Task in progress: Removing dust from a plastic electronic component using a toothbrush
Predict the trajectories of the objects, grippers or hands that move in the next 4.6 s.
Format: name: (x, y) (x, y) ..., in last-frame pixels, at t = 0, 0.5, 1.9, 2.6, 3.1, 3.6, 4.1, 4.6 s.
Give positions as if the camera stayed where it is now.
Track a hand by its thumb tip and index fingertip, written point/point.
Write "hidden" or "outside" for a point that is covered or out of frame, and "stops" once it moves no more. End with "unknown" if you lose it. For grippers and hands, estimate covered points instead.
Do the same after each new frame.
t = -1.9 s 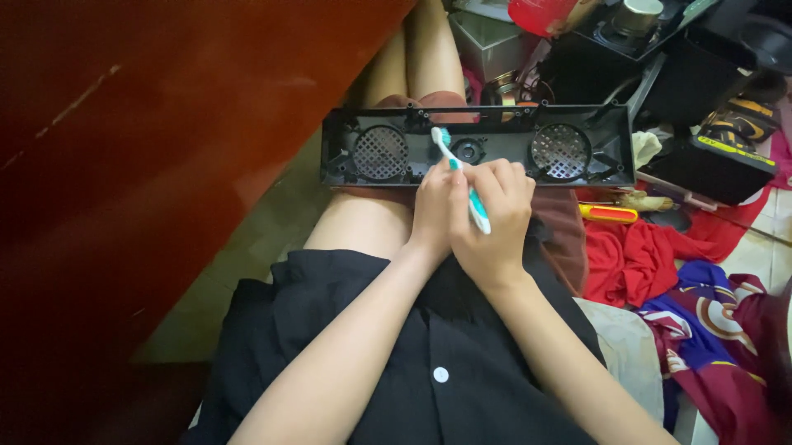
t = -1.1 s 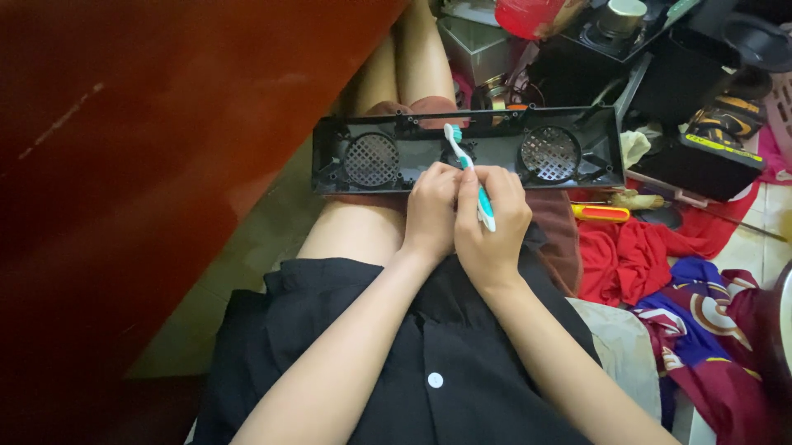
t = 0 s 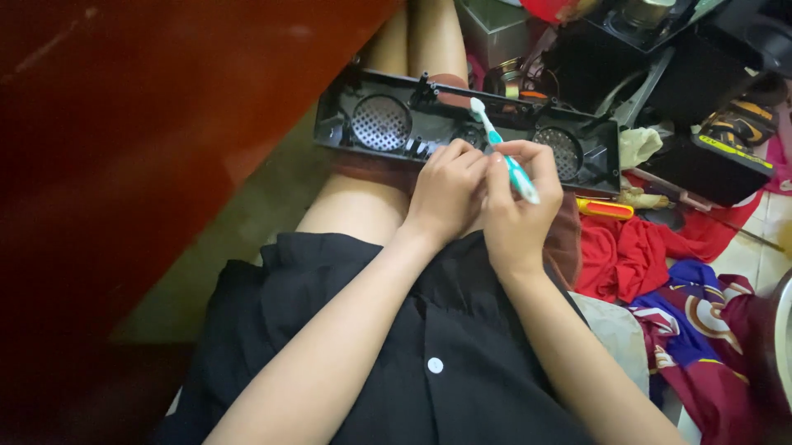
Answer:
white and teal toothbrush: (502, 148) (505, 162) (498, 163) (498, 162) (494, 165) (496, 154) (492, 157) (475, 160)
black plastic speaker casing: (468, 132) (460, 141) (474, 129) (473, 129) (474, 129) (470, 133) (480, 122) (484, 121)
left hand: (481, 178)/(484, 175) (483, 168)/(485, 169) (443, 158)/(420, 135) (440, 157)/(421, 135) (442, 157)/(423, 136) (447, 161)/(424, 137) (452, 155)/(429, 137) (455, 155)/(428, 138)
right hand: (496, 157)/(493, 150) (506, 160)/(501, 156) (518, 158)/(493, 157) (518, 158)/(493, 156) (515, 158)/(488, 162) (511, 157)/(489, 155) (491, 161)/(486, 156) (483, 157)/(456, 171)

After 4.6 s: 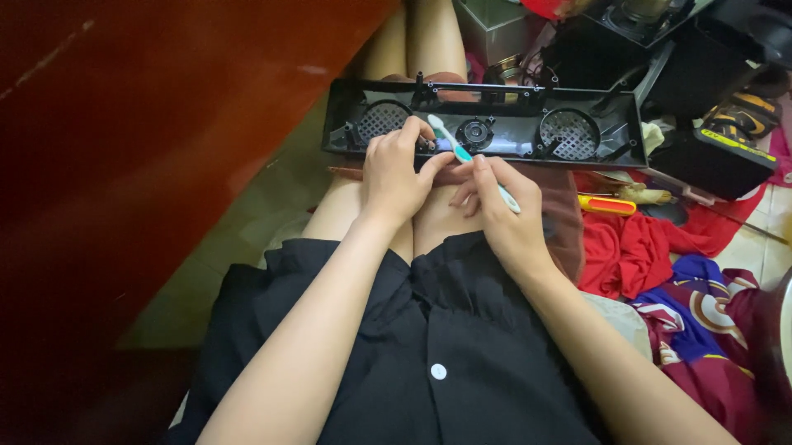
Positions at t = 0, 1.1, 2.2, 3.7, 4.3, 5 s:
white and teal toothbrush: (473, 163) (474, 163) (472, 143) (465, 158) stops
black plastic speaker casing: (481, 124) (481, 124) (472, 100) (471, 111) stops
left hand: (454, 158)/(427, 141) (452, 158)/(427, 143) (450, 145)/(429, 135) (417, 127)/(420, 138) stops
right hand: (480, 160)/(454, 174) (464, 177)/(454, 180) (464, 151)/(452, 139) (457, 171)/(446, 153) (463, 175)/(452, 158) (460, 178)/(454, 159)

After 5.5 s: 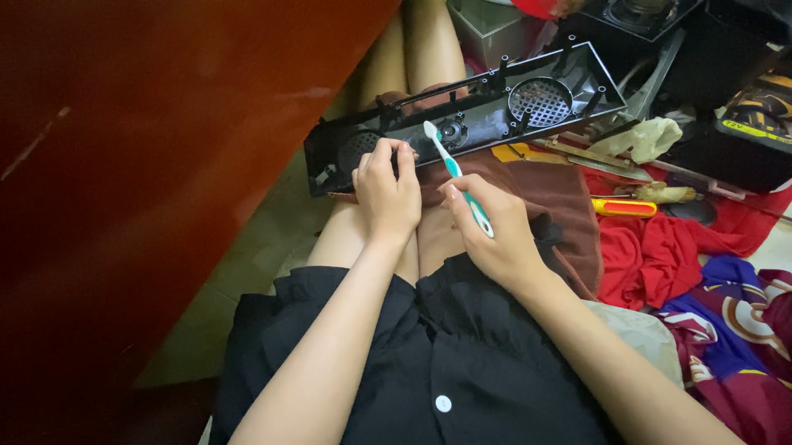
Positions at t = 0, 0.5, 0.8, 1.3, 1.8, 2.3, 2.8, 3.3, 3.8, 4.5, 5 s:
white and teal toothbrush: (459, 177) (455, 181) (455, 183) (450, 194) (461, 182) (452, 192) (457, 189) (461, 193) (489, 163) (501, 154) (478, 185)
right hand: (449, 190)/(435, 196) (447, 195)/(440, 205) (445, 194)/(439, 202) (439, 203)/(438, 210) (450, 190)/(445, 199) (440, 199)/(438, 208) (444, 195)/(442, 207) (450, 194)/(447, 204) (477, 176)/(471, 163) (481, 171)/(474, 150) (475, 186)/(469, 174)

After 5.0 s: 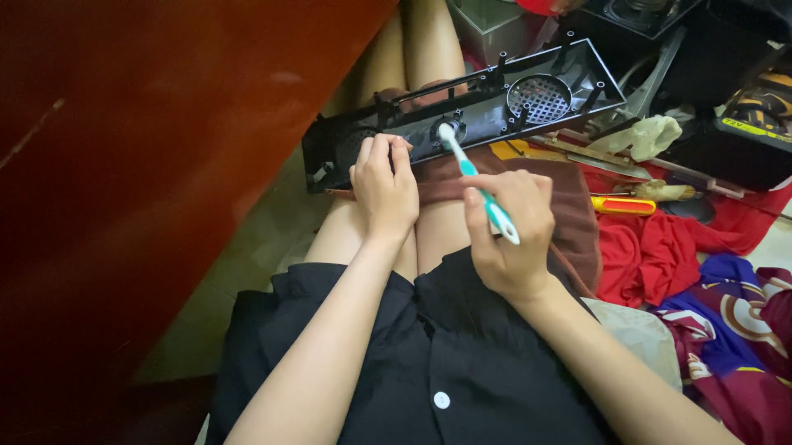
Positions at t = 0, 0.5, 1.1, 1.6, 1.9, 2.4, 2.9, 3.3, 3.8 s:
white and teal toothbrush: (478, 180) (475, 180) (496, 168) (493, 166) (471, 170) (455, 186) (445, 193) (448, 191) (454, 186)
right hand: (474, 182)/(469, 170) (466, 183)/(460, 180) (482, 171)/(480, 171) (471, 174)/(473, 174) (459, 184)/(450, 182) (441, 197)/(436, 195) (439, 204)/(429, 202) (441, 201)/(432, 199) (445, 196)/(435, 200)

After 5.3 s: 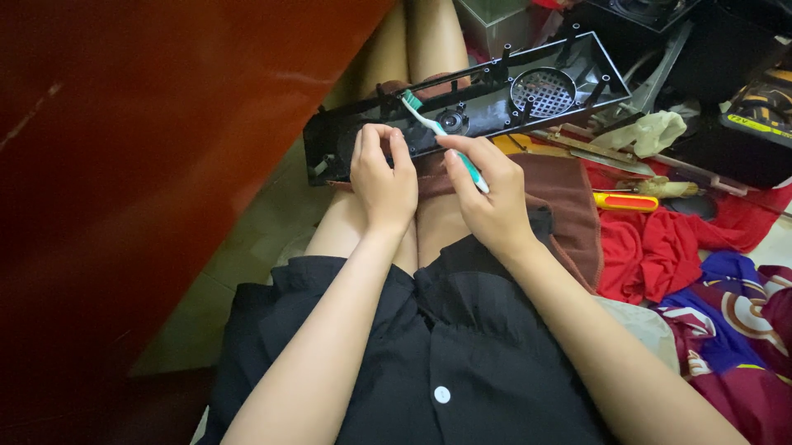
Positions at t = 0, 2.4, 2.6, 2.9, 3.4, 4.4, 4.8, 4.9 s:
white and teal toothbrush: (449, 140) (449, 144) (461, 141) (474, 137) (446, 145) (484, 129) (475, 132) (477, 131)
right hand: (454, 151)/(439, 142) (459, 150)/(453, 152) (468, 151)/(461, 152) (484, 148)/(472, 152) (456, 154)/(447, 158) (488, 143)/(477, 147) stops

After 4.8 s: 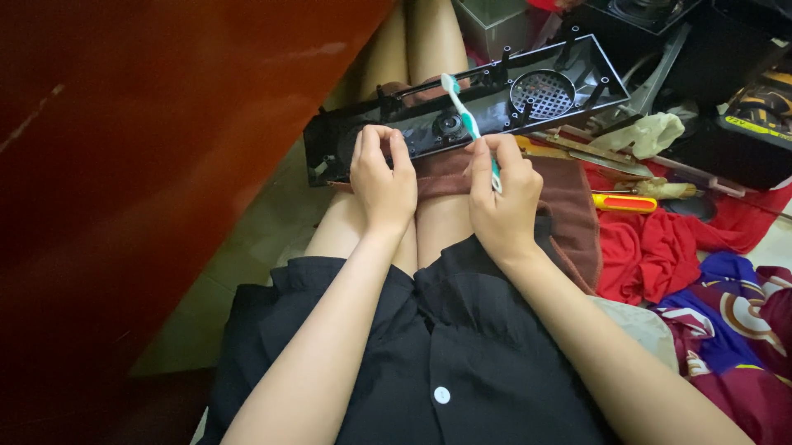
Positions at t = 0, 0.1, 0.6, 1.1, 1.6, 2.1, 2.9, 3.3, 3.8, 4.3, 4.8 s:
white and teal toothbrush: (474, 131) (476, 130) (483, 132) (484, 132) (491, 132) (484, 134) (494, 132) (495, 129) (493, 130) (494, 131) (484, 136)
right hand: (483, 142)/(470, 150) (486, 143)/(471, 150) (493, 142)/(478, 152) (491, 141)/(476, 153) (491, 146)/(477, 153) (490, 146)/(476, 155) (498, 143)/(482, 152) (499, 144)/(484, 152) (497, 144)/(481, 154) (499, 144)/(483, 153) (491, 147)/(477, 156)

